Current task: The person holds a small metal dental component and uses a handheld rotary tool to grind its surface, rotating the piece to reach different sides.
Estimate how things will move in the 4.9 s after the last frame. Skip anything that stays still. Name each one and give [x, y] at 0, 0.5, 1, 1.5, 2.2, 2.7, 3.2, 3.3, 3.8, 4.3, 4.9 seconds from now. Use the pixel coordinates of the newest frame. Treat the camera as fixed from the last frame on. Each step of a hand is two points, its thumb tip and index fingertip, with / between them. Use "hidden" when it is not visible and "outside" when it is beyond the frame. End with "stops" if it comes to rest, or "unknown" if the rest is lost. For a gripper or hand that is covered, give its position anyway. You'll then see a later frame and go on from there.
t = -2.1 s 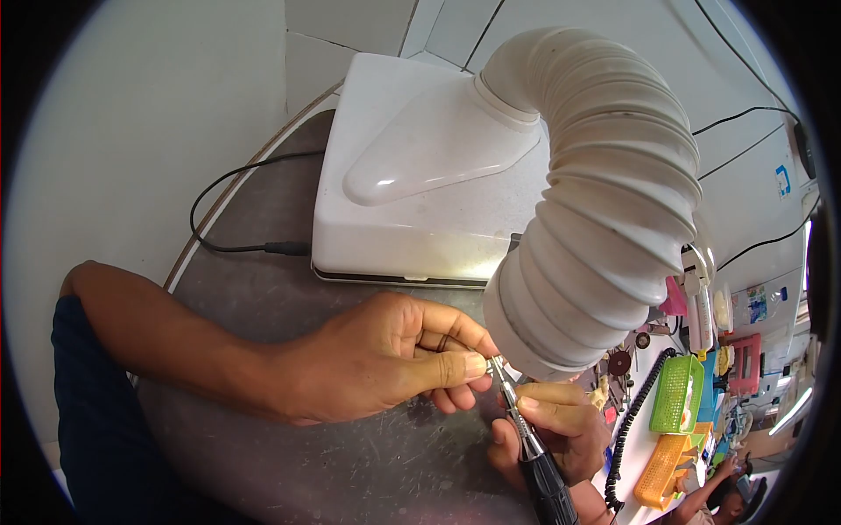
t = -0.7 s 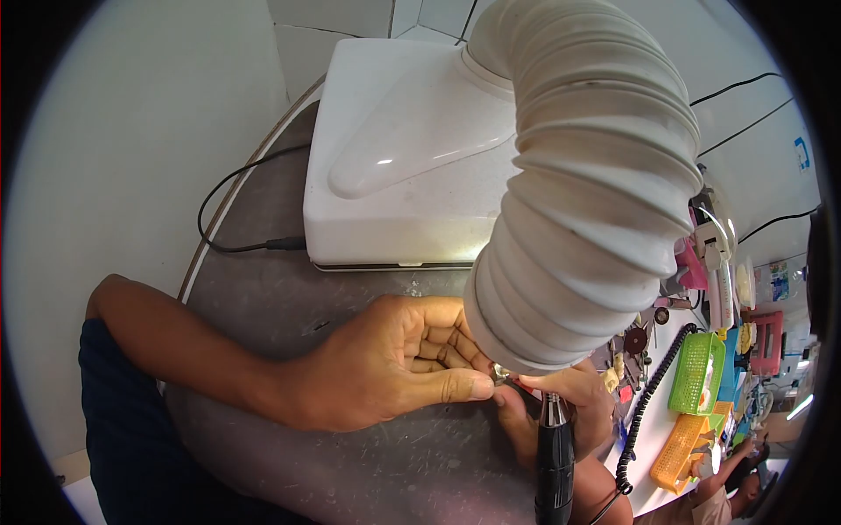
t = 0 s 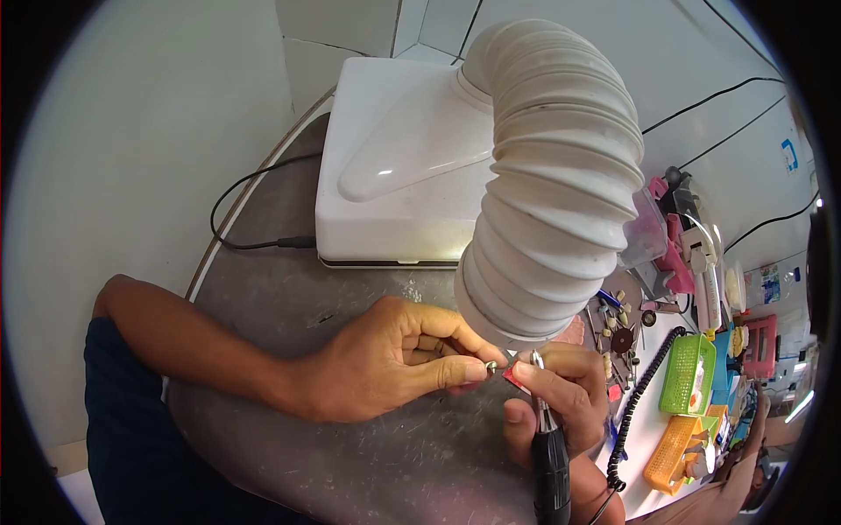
black and silver rotary tool: [549, 449] [528, 453] [527, 448] stops
right hand: [497, 401]/[522, 367] [478, 416]/[515, 397] [476, 413]/[511, 391] stops

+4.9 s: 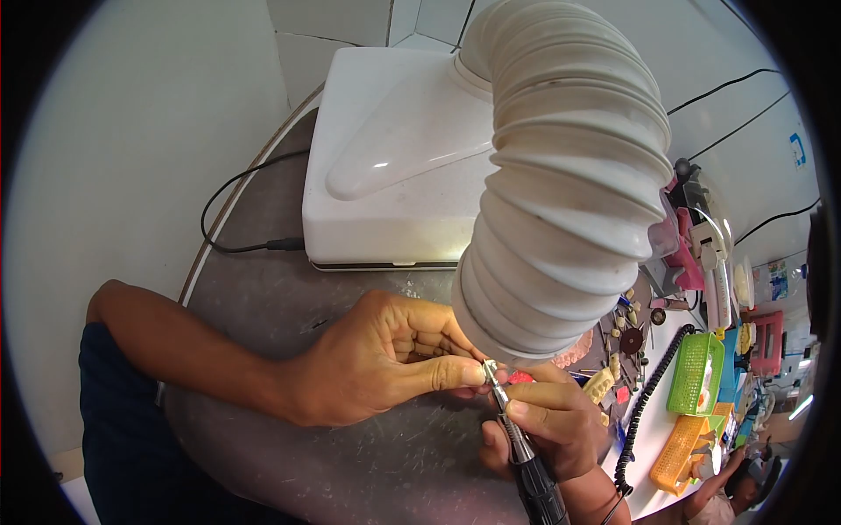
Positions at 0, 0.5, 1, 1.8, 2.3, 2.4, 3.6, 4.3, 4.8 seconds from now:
black and silver rotary tool: [526, 461] [526, 461] [527, 460] [540, 456] [538, 455] [536, 456] [531, 453] [532, 450] [542, 451]
left hand: [484, 369]/[487, 369] [484, 367]/[488, 366] [484, 367]/[490, 366] [483, 370]/[496, 362] [485, 364]/[491, 368] [483, 362]/[491, 367] [479, 360]/[490, 367] [480, 361]/[500, 359] [481, 360]/[501, 355]
right hand: [471, 427]/[510, 403] [472, 429]/[511, 403] [470, 431]/[511, 403] [485, 422]/[534, 399] [485, 419]/[530, 395] [487, 422]/[530, 397] [486, 417]/[526, 390] [484, 416]/[525, 391] [494, 413]/[534, 388]

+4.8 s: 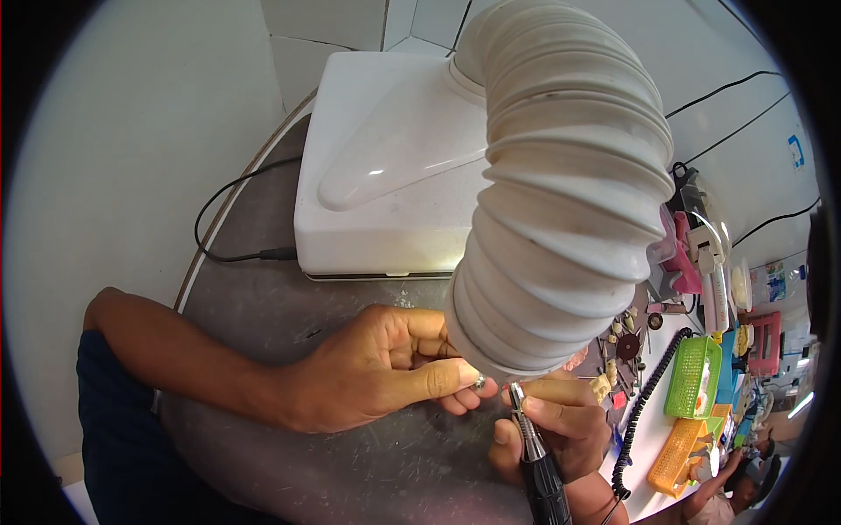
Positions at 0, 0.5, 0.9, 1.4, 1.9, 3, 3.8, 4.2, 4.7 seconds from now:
small metal dental piece: [478, 381] [478, 376] [477, 372] [473, 369] [471, 365] [472, 368] [471, 367] [471, 368] [468, 359]
black and silver rotary tool: [536, 462] [536, 462] [534, 462] [522, 466] [514, 465] [517, 465] [514, 464] [517, 463] [520, 469]
left hand: [475, 373]/[495, 366] [470, 364]/[494, 357] [469, 360]/[483, 356] [472, 368]/[470, 356] [471, 368]/[465, 354] [472, 368]/[468, 360] [471, 366]/[465, 355] [472, 365]/[465, 354] [468, 354]/[470, 354]
right hand: [489, 424]/[528, 401] [490, 428]/[531, 402] [487, 424]/[529, 402] [478, 432]/[515, 409] [472, 428]/[505, 409] [476, 428]/[507, 408] [473, 429]/[506, 408] [478, 427]/[513, 406] [474, 432]/[517, 413]

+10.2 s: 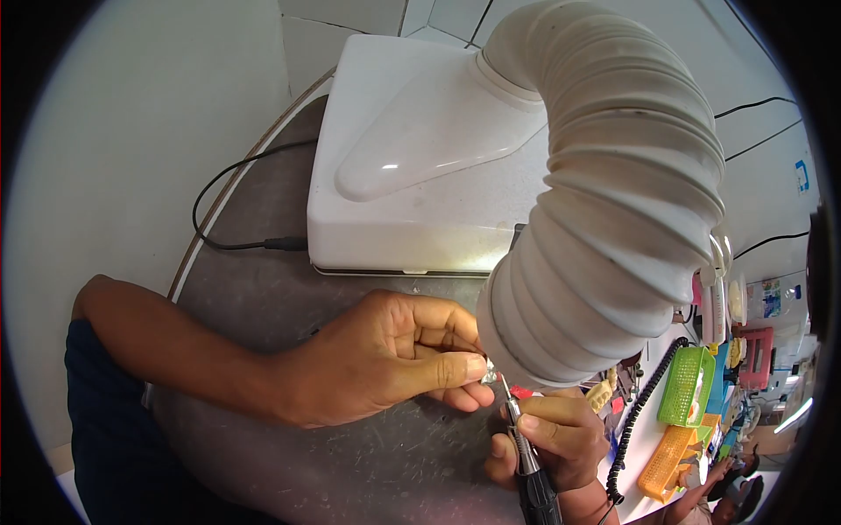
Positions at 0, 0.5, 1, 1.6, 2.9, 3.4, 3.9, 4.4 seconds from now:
black and silver rotary tool: [528, 469] [524, 464] [534, 468] [528, 465] [547, 460] [551, 462] [547, 464] [534, 465]
right hand: [484, 439]/[525, 418] [477, 431]/[519, 408] [487, 429]/[532, 408] [483, 430]/[526, 408] [499, 431]/[537, 397] [507, 434]/[542, 402] [495, 433]/[537, 406] [490, 438]/[526, 411]

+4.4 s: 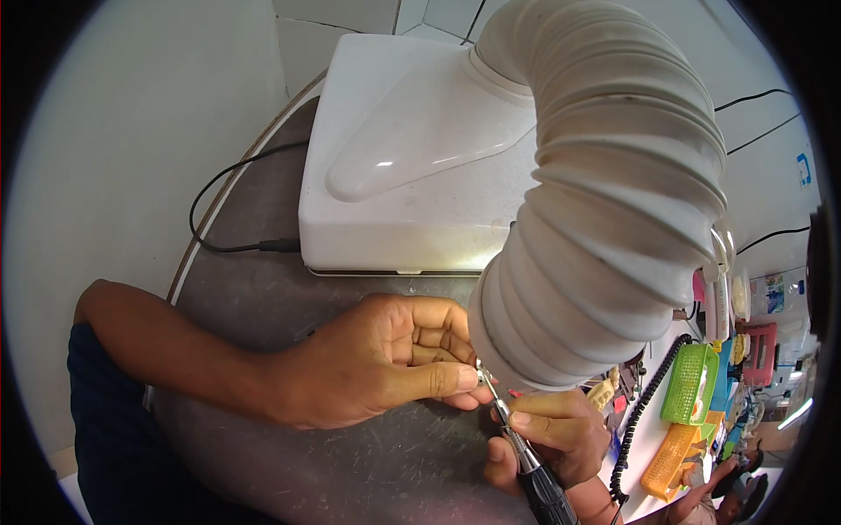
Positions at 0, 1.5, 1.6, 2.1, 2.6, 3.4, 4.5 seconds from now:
left hand: [483, 380]/[483, 372] [486, 382]/[474, 363] [485, 381]/[475, 363] [482, 379]/[475, 364] [484, 379]/[472, 367] [485, 382]/[471, 360] [485, 386]/[476, 325]

